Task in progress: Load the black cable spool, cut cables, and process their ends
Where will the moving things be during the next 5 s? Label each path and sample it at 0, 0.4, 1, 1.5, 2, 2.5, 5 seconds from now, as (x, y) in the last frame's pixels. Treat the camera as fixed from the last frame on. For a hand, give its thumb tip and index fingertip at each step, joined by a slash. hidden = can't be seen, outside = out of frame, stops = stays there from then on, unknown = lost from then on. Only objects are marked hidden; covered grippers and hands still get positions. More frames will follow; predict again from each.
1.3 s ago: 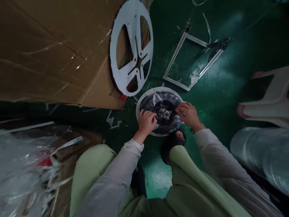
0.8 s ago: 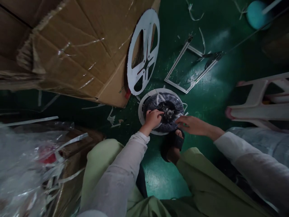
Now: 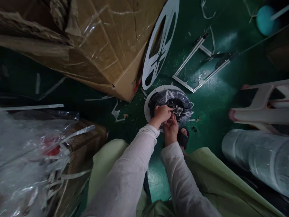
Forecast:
white slotted spool disc: (160, 45) (160, 45) (160, 45) (160, 45) (160, 45) (160, 45) (168, 61)
black cable spool: (172, 106) (171, 106) (172, 106) (171, 108) (171, 107) (171, 109) (180, 108)
right hand: (170, 119)/(171, 112) (170, 119)/(165, 113) (175, 118)/(173, 112) (179, 115)/(180, 109) (176, 109)/(181, 111) (176, 114)/(180, 109) (227, 96)/(214, 93)

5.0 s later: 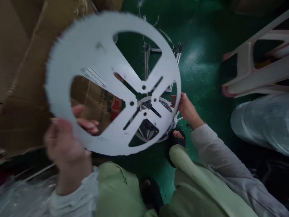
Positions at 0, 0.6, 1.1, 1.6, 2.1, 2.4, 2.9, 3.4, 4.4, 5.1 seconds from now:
white slotted spool disc: (124, 87) (155, 123) (154, 122) (155, 119) (154, 121) (154, 121) (155, 120) (155, 121) (155, 119) (156, 119)
right hand: (182, 94)/(176, 93) (181, 108)/(180, 107) (182, 116)/(182, 115) (181, 116)/(181, 116) (179, 112)/(181, 106) stops

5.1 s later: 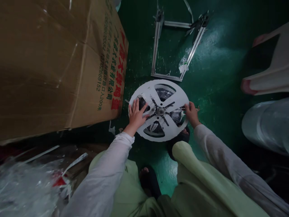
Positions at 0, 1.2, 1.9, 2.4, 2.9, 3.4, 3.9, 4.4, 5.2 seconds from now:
small black fasteners: hidden (198, 120) (198, 120) (196, 121) (177, 138) (175, 132) (170, 118) (167, 116) (160, 124)
right hand: (184, 104)/(186, 102) (167, 118)/(169, 108) (195, 115)/(196, 111) (194, 118)/(195, 120) (178, 136)/(176, 132) (172, 133)/(169, 129) (168, 118)/(168, 116) (166, 116)/(167, 115) (161, 126)/(160, 124)

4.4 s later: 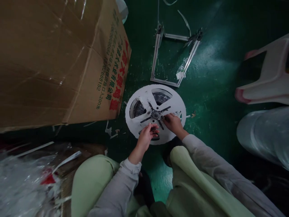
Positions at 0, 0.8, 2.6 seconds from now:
small black fasteners: (163, 119) (155, 125) hidden
left hand: (151, 122)/(157, 125) (144, 121)/(155, 121) (136, 111)/(140, 106)
right hand: (163, 119)/(164, 118) (157, 128)/(156, 125) unknown

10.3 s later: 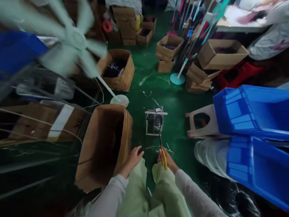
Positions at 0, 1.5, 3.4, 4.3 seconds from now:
left hand: (142, 151)/(142, 147) (155, 127)/(153, 128) (154, 124)/(153, 125) (154, 122)/(153, 124)

